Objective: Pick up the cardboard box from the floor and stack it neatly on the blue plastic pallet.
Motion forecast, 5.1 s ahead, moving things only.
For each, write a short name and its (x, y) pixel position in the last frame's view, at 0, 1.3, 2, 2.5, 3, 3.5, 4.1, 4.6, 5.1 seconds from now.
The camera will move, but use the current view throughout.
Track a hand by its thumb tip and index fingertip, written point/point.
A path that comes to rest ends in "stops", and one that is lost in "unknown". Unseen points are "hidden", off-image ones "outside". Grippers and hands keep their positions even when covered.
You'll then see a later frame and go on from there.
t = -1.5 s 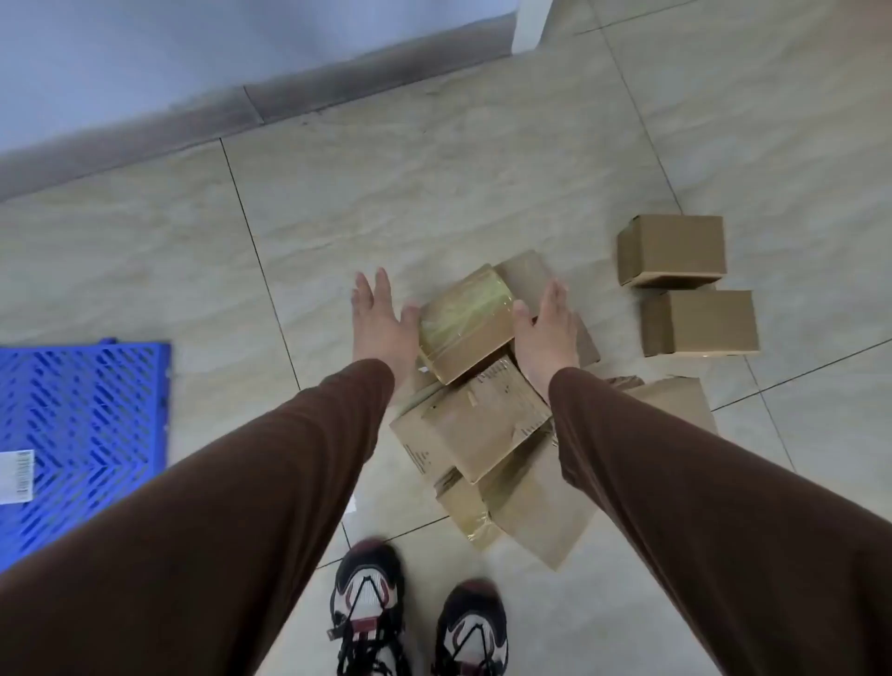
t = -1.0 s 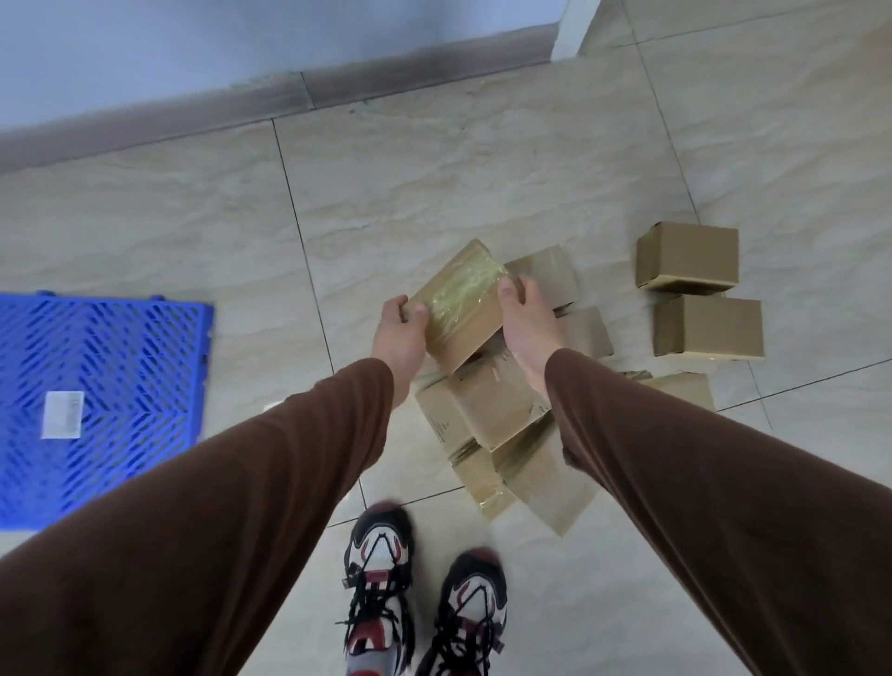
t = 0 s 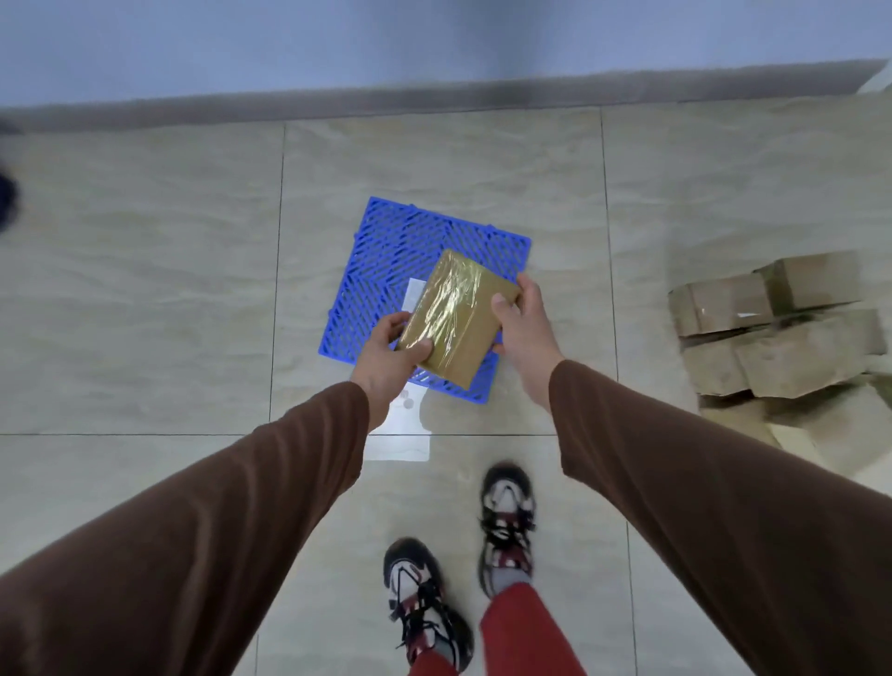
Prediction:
cardboard box with yellow tape: (459, 318) (377, 224) stops
cardboard box with clear-taped end: (806, 355) (806, 355) (806, 355) (806, 355) (806, 355) (806, 355) (795, 356) (768, 323) (567, 302)
left hand: (429, 342)/(415, 318) (352, 241)/(357, 232) (361, 234)/(343, 215) (563, 299)/(540, 271) (785, 377)/(743, 341) (787, 340)/(748, 312) (792, 338)/(748, 336) (761, 310)/(714, 299) (556, 311)/(531, 296)
right hand: (493, 291)/(513, 272) (383, 249)/(396, 232) (432, 270)/(458, 265) (650, 359)/(665, 355) (857, 430)/(858, 424) outside (861, 334)/(875, 319) (828, 292)/(813, 279) (612, 276)/(598, 255)

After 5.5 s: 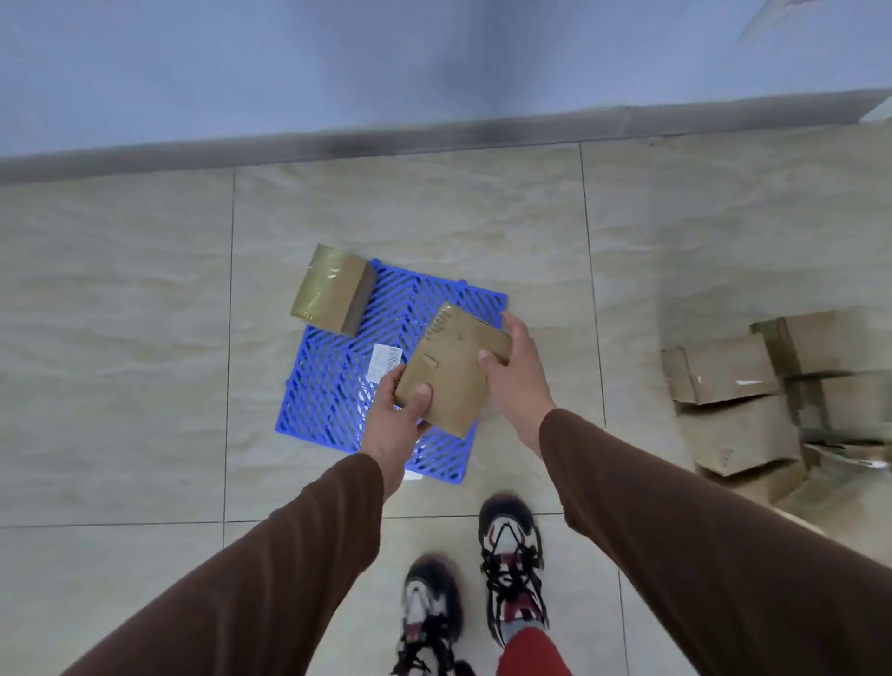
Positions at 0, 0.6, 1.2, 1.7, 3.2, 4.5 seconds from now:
cardboard box with clear-taped end: (452, 369) (397, 324) (388, 306) stops
cardboard box with white mark: (721, 371) (721, 371) (721, 371) (721, 371) (721, 371) (496, 359)
left hand: (425, 388)/(413, 368) (371, 341)/(361, 333) (371, 329)/(376, 333) (413, 365)/(404, 356) (682, 379)/(652, 330) (482, 387)/(453, 368)
right hand: (481, 354)/(497, 313) (397, 342)/(414, 329) (394, 330)/(419, 314) (475, 374)/(506, 360) (835, 388)/(867, 360) (549, 346)/(534, 315)

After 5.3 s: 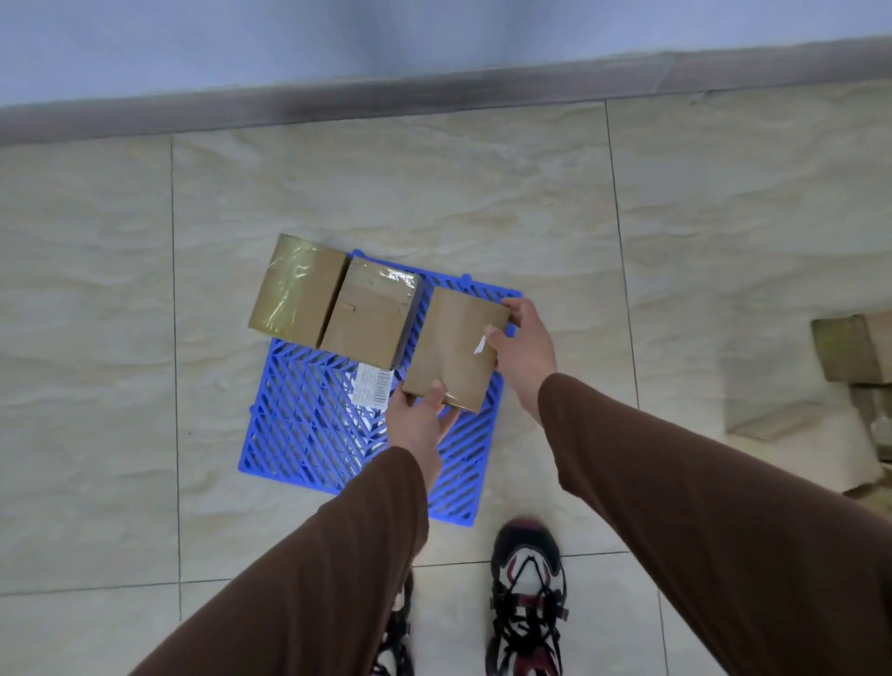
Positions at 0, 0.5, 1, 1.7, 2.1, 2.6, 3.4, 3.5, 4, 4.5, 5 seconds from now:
plain pale cardboard box: outside outside outside outside outside outside outside (825, 559) (495, 493) (240, 439) (271, 404)
left hand: (439, 384)/(432, 377) (436, 367)/(422, 368) (493, 439)/(453, 414) outside/(814, 589) outside outside (885, 591)/(868, 530) (801, 604)/(813, 548) (453, 542)/(437, 491) (187, 475)/(200, 447) (226, 433)/(246, 407)
right hand: (485, 328)/(494, 305) (487, 327)/(510, 285) (597, 440)/(632, 394) outside outside outside outside (889, 609)/(874, 545) (544, 554)/(552, 521) (264, 485)/(285, 451) (281, 445)/(302, 420)

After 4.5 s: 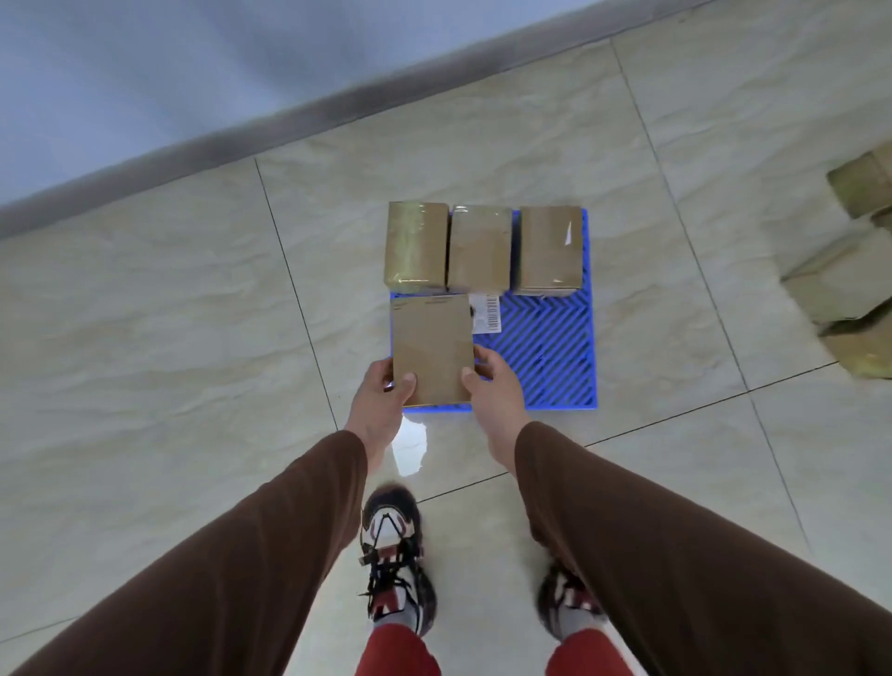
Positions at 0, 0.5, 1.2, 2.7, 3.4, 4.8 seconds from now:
plain pale cardboard box: (432, 348) (417, 341) stops
cardboard box with small printed text: (840, 277) (840, 277) (840, 277) (840, 277) (840, 280) (513, 360)
left hand: (410, 376)/(403, 362) (393, 369)/(398, 348) (398, 357)/(380, 330) (864, 333)/(811, 308) (852, 267)/(788, 266) (502, 388)/(484, 377)
right hand: (469, 370)/(471, 347) (442, 365)/(447, 346) (490, 363)/(518, 340) outside outside/(891, 259) (531, 360)/(557, 325)

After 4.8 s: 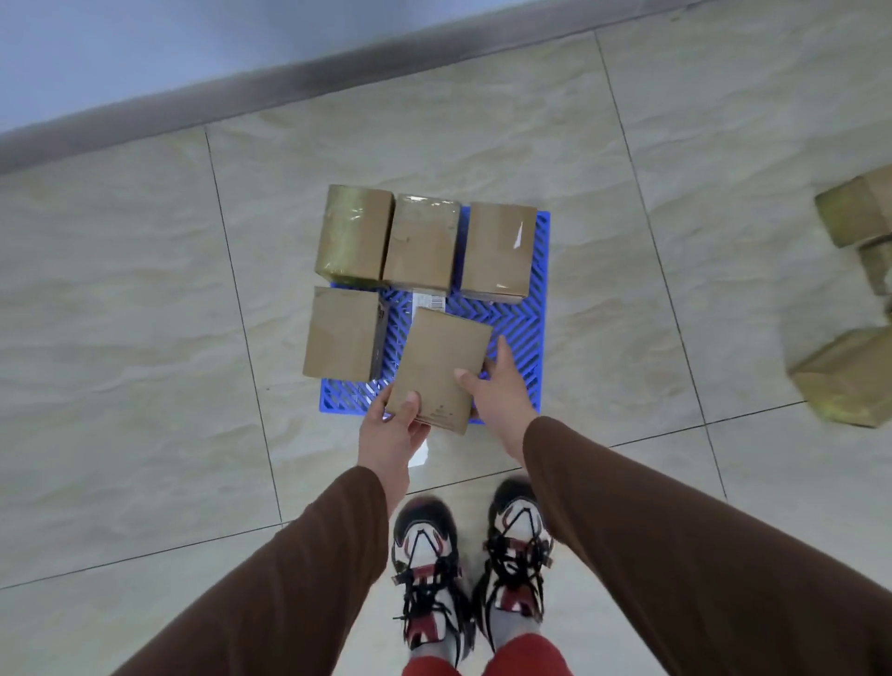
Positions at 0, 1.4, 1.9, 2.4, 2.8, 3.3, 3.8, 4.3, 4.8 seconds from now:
cardboard box with small printed text: (439, 368) (412, 340) stops
brown cardboard box with glossy tape: (847, 376) (847, 376) (847, 376) (847, 376) (847, 376) (861, 378) (879, 320) (702, 336) (566, 368)
left hand: (417, 398)/(404, 383) (547, 381)/(518, 372) (857, 432)/(790, 412) outside outside/(874, 337) (867, 352)/(826, 337) outside/(860, 316) (706, 366)/(675, 358) (562, 407)/(545, 390)
right hand: (453, 370)/(491, 333) (667, 442)/(680, 414) outside outside outside outside outside (779, 359)/(757, 324) (617, 398)/(599, 365)

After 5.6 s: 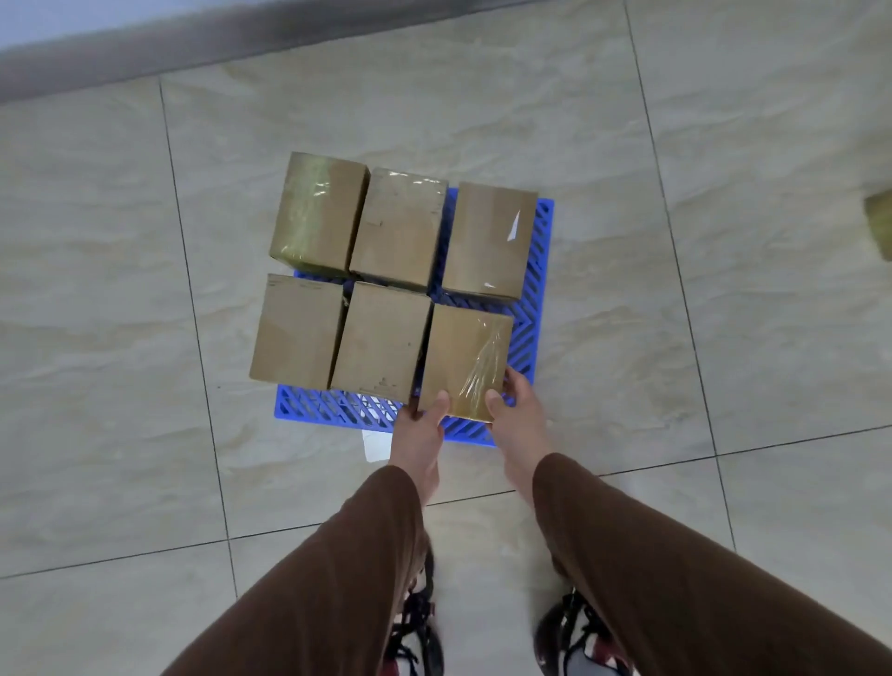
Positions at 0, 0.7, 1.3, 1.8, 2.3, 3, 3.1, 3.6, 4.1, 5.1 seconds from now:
plain brown cardboard box: outside outside outside outside outside outside outside outside outside (593, 264)
left hand: (449, 396)/(445, 403) (663, 397)/(620, 393) outside outside outside outside outside outside outside (604, 282)/(518, 313)
right hand: (489, 394)/(496, 367) (813, 428)/(810, 412) outside outside outside outside outside outside outside (671, 219)/(683, 176)

